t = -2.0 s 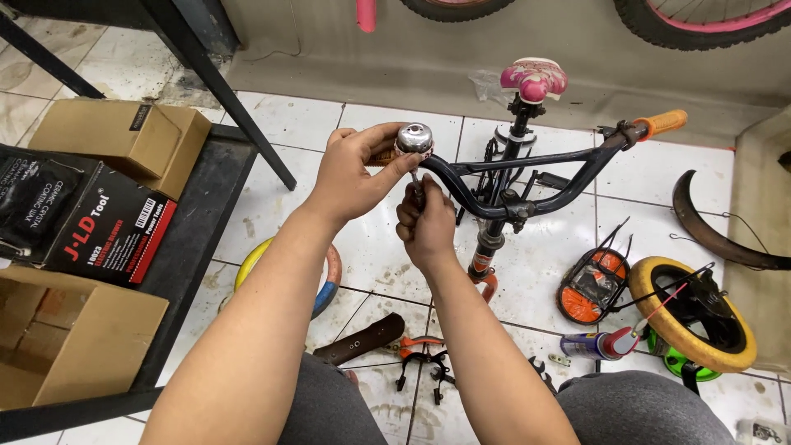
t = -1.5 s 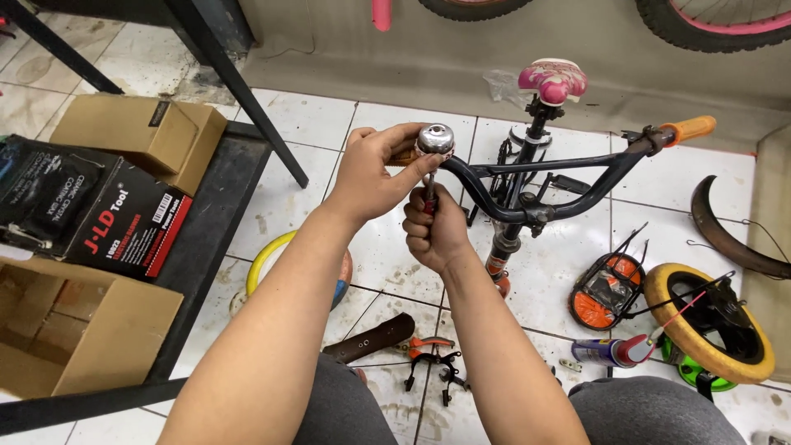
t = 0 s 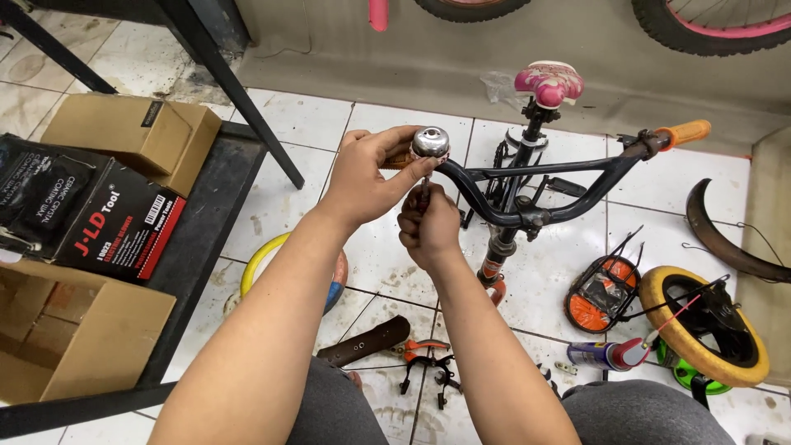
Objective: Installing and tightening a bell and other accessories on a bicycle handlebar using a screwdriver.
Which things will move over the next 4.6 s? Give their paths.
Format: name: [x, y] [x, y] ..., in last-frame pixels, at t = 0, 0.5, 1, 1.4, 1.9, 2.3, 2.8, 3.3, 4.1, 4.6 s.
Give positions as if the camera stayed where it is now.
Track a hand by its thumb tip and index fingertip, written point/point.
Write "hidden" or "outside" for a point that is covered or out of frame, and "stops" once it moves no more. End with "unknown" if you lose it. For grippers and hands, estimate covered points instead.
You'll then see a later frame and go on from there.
red-handled screwdriver: [424, 195] [420, 207] [431, 235] [462, 235] [481, 239] [502, 229] [584, 219] [572, 219] [562, 224] [563, 225]
child's bicycle frame with black handlebar: [528, 219] [520, 218] [513, 222] [510, 224] [508, 222] [509, 218] [505, 219] stops
chrome bicycle bell: [429, 143] [420, 143] [413, 144] [411, 144] [406, 146] [419, 143] [406, 143] [406, 121] stops
left hand: [433, 165]/[423, 134] [433, 169]/[419, 128] [425, 167]/[390, 101] [413, 160]/[378, 91] [387, 157]/[366, 93] [411, 165]/[371, 86] [426, 163]/[394, 105] [415, 141]/[396, 97] [414, 135]/[370, 83] [417, 139]/[368, 84]
right hand: [426, 182]/[420, 206] [412, 193]/[419, 214] [421, 216]/[428, 243] [453, 213]/[456, 242] [475, 219]/[477, 242] [501, 202]/[493, 233] [605, 184]/[584, 219] [596, 190]/[565, 202] [593, 187]/[565, 216] [596, 189]/[558, 208]

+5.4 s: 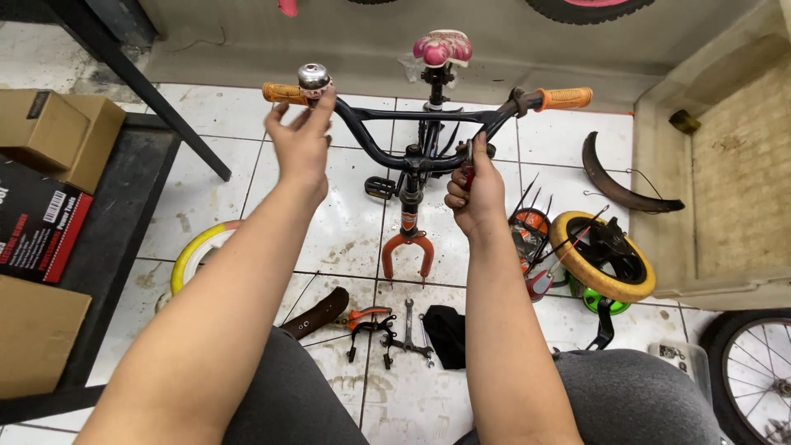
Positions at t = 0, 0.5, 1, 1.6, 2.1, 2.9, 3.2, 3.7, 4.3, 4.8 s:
red-handled screwdriver: [468, 172] [472, 171] [478, 172] [475, 179] [468, 176] [462, 172] [462, 172] [466, 171] [447, 245] [461, 299]
child's bicycle frame with black handlebar: [415, 162] [419, 163] [423, 164] [420, 170] [415, 167] [414, 164] [413, 164] [415, 165] [397, 153] [406, 153]
chrome bicycle bell: [314, 79] [319, 79] [321, 80] [328, 87] [328, 85] [320, 85] [320, 88] [317, 86] [306, 70] [306, 70]
left hand: [328, 96]/[290, 103] [293, 90]/[323, 99] [295, 87]/[327, 99] [295, 87]/[333, 100] [288, 89]/[329, 102] [311, 94]/[335, 99] [294, 93]/[335, 102] [285, 90]/[345, 104] [371, 140]/[356, 129] [379, 141]/[359, 128]
right hand: [489, 135]/[467, 160] [491, 135]/[468, 155] [496, 135]/[470, 156] [498, 141]/[477, 172] [495, 143]/[473, 167] [491, 136]/[472, 170] [489, 131]/[467, 165] [489, 138]/[462, 156] [444, 240]/[445, 246] [461, 307]/[464, 302]

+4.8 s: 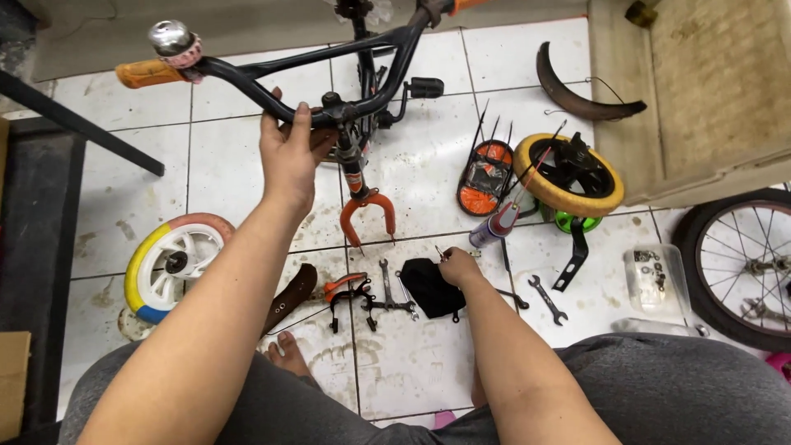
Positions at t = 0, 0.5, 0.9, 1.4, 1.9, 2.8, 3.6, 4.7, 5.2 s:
red-handled screwdriver: [441, 255] [482, 271] [491, 273] [499, 276] stops
child's bicycle frame with black handlebar: [336, 114] [342, 108] [345, 105] [339, 111] [329, 114] [364, 99] [362, 104] [363, 102] [367, 95]
left hand: [299, 106]/[275, 95] [307, 108]/[283, 84] [312, 104]/[286, 80] [307, 103]/[286, 90] [301, 106]/[286, 99] [327, 86]/[326, 85] [339, 89]/[337, 96] [353, 111]/[336, 116] [357, 118]/[332, 125]
right hand: [443, 262]/[447, 255] [486, 285]/[484, 277] [497, 284]/[493, 273] [431, 256]/[435, 245] [349, 220]/[374, 188] [388, 191]/[398, 188] [393, 214]/[406, 196] [456, 234]/[462, 244] [457, 266]/[461, 259]

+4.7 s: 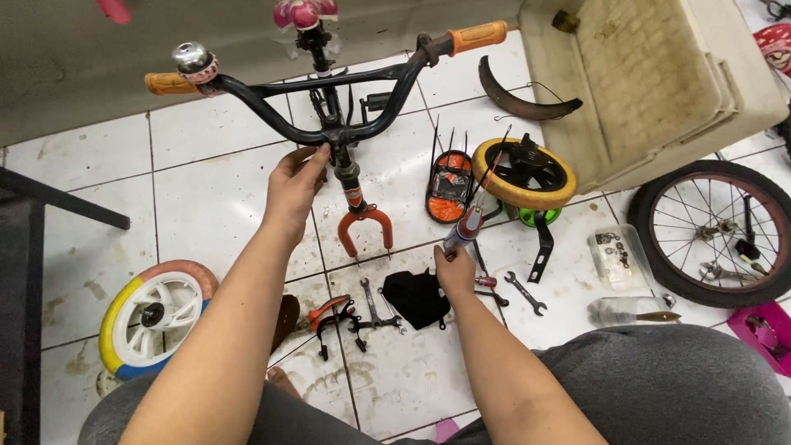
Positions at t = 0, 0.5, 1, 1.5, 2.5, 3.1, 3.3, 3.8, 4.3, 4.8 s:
black cloth: [414, 298] [414, 298] [406, 300] [407, 290] [398, 291] [387, 292] [389, 292] [396, 294] stops
clear plastic cup: [622, 311] [622, 311] [622, 311] [622, 311] [622, 311] [622, 311] [622, 311] [622, 311] [638, 320] [579, 266]
wooden-handled paintbrush: [651, 316] [651, 316] [651, 316] [651, 316] [651, 316] [651, 316] [651, 316] [651, 316] [665, 325] [572, 261]
left hand: [328, 144]/[311, 150] [333, 151]/[308, 159] [296, 260]/[280, 255] [346, 334]/[328, 301] [347, 327]/[343, 306] [351, 333]/[349, 308] [349, 331]/[347, 303] [373, 323]/[374, 296] [380, 324]/[374, 295] [381, 316]/[374, 291]
right hand: [438, 247]/[445, 255] [443, 277]/[445, 270] [422, 294]/[425, 282] [410, 261]/[417, 260] [459, 283]/[465, 280] [415, 281]/[420, 276] [424, 277]/[430, 272] [518, 284]/[540, 275] [621, 305]/[663, 323] [556, 277]/[566, 284]

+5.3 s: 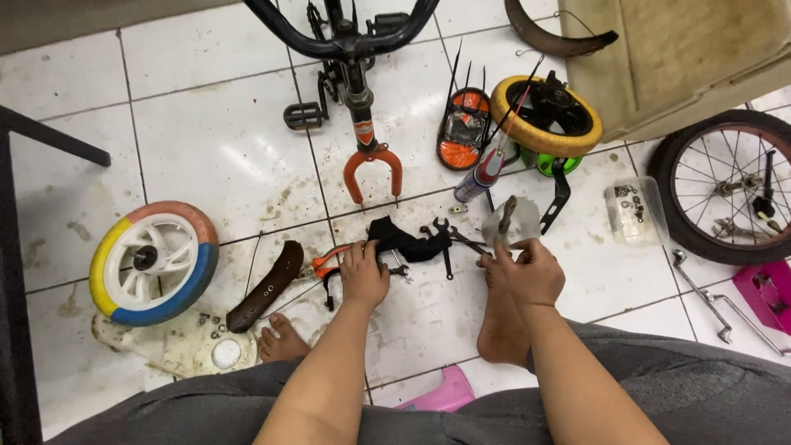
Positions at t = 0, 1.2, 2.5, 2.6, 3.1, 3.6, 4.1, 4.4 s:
clear plastic cup: [512, 222] [411, 210] stops
wooden-handled paintbrush: [507, 215] [413, 196] [416, 188] [416, 189] [412, 200] [396, 205] [416, 191] [415, 181]
left hand: [386, 268]/[377, 243] [366, 270]/[360, 254] [317, 232]/[293, 212] [311, 233]/[290, 212] [280, 237]/[257, 216] [224, 252]/[207, 232] [199, 247]/[190, 233] [202, 232]/[195, 220]
right hand: [500, 245]/[514, 251] [416, 193]/[426, 186] [429, 186]/[412, 175] [432, 189]/[418, 183] [434, 198]/[425, 198] [409, 202]/[403, 198] [428, 190]/[424, 174] [422, 192]/[422, 169]

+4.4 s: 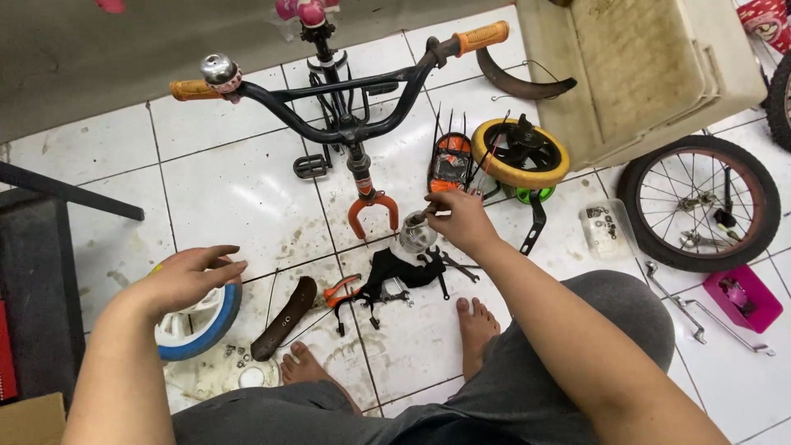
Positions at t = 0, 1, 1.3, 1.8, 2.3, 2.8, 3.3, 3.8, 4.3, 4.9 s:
wooden-handled paintbrush: [423, 215] [420, 214] [414, 214] [427, 212] [426, 213] [423, 209] [379, 190] [285, 96] [295, 99] [308, 95]
left hand: [241, 267]/[233, 256] [245, 261]/[236, 250] [240, 261]/[233, 251] [236, 260]/[228, 249] [237, 260]/[229, 249] [238, 263]/[229, 252] [246, 252]/[227, 232] [262, 236]/[225, 184] [259, 229]/[227, 183] [175, 117]/[204, 121]
right hand: [430, 221]/[428, 201] [424, 214]/[424, 203] [422, 212]/[423, 203] [431, 213]/[430, 204] [430, 215]/[428, 204] [432, 206]/[430, 194] [396, 178]/[399, 169] [298, 74]/[300, 74] [318, 67]/[325, 74] [336, 62]/[344, 69]

